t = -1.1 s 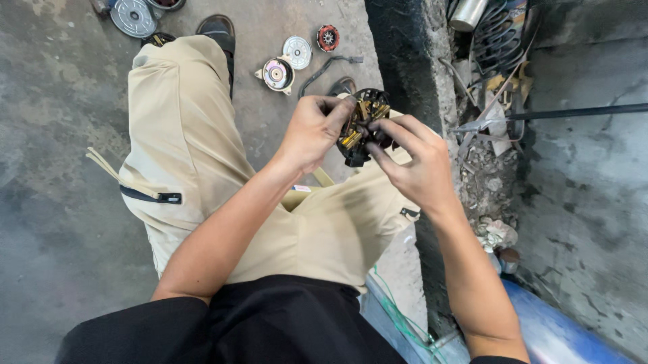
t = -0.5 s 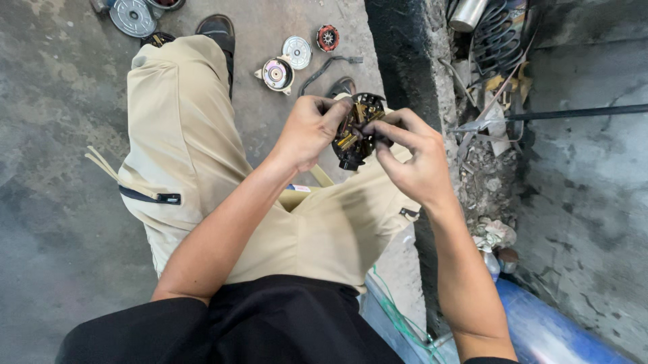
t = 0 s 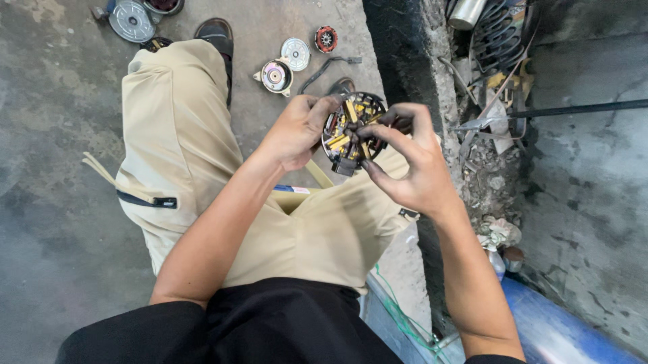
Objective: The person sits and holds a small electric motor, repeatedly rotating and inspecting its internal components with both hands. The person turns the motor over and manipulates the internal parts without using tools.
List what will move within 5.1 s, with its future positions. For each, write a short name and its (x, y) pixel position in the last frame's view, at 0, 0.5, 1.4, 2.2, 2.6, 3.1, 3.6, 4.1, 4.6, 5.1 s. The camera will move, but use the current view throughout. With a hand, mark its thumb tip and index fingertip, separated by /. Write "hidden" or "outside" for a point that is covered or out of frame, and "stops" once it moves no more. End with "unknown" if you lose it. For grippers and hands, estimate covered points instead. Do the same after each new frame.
left hand: (336, 98)/(349, 113) (333, 104)/(345, 119) (334, 110)/(345, 129) (348, 116)/(349, 126) (351, 119)/(354, 110) (350, 111)/(352, 121) (341, 109)/(348, 118) (344, 108)/(347, 120) (345, 110)/(350, 122) (342, 105)/(347, 116)
right hand: (368, 165)/(367, 132) (369, 169)/(365, 134) (371, 173)/(365, 138) (371, 149)/(373, 134) (372, 135)/(376, 126) (379, 126)/(398, 103) (378, 137)/(381, 123) (371, 141)/(376, 125) (379, 131)/(386, 99) (382, 129)/(394, 100)

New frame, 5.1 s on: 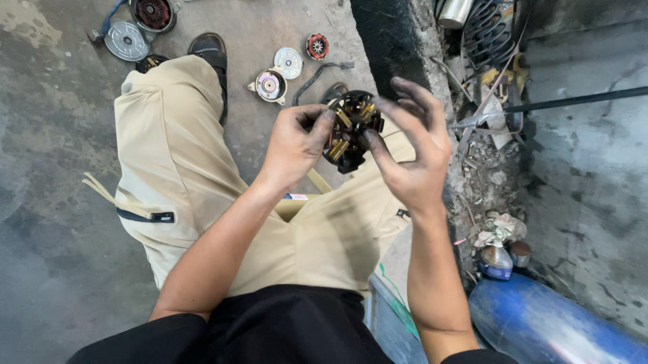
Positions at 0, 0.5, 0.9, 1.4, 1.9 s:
round black motor brush plate with brass holders: (352, 129) (347, 135) (330, 131) (314, 122) (313, 127)
left hand: (332, 113)/(338, 123) (326, 120)/(337, 119) (303, 114)/(315, 120) (280, 102)/(294, 110) (285, 109)/(301, 116)
right hand: (371, 134)/(380, 106) (361, 136)/(371, 90) (350, 131)/(357, 107) (335, 140)/(340, 122) (344, 127)/(338, 104)

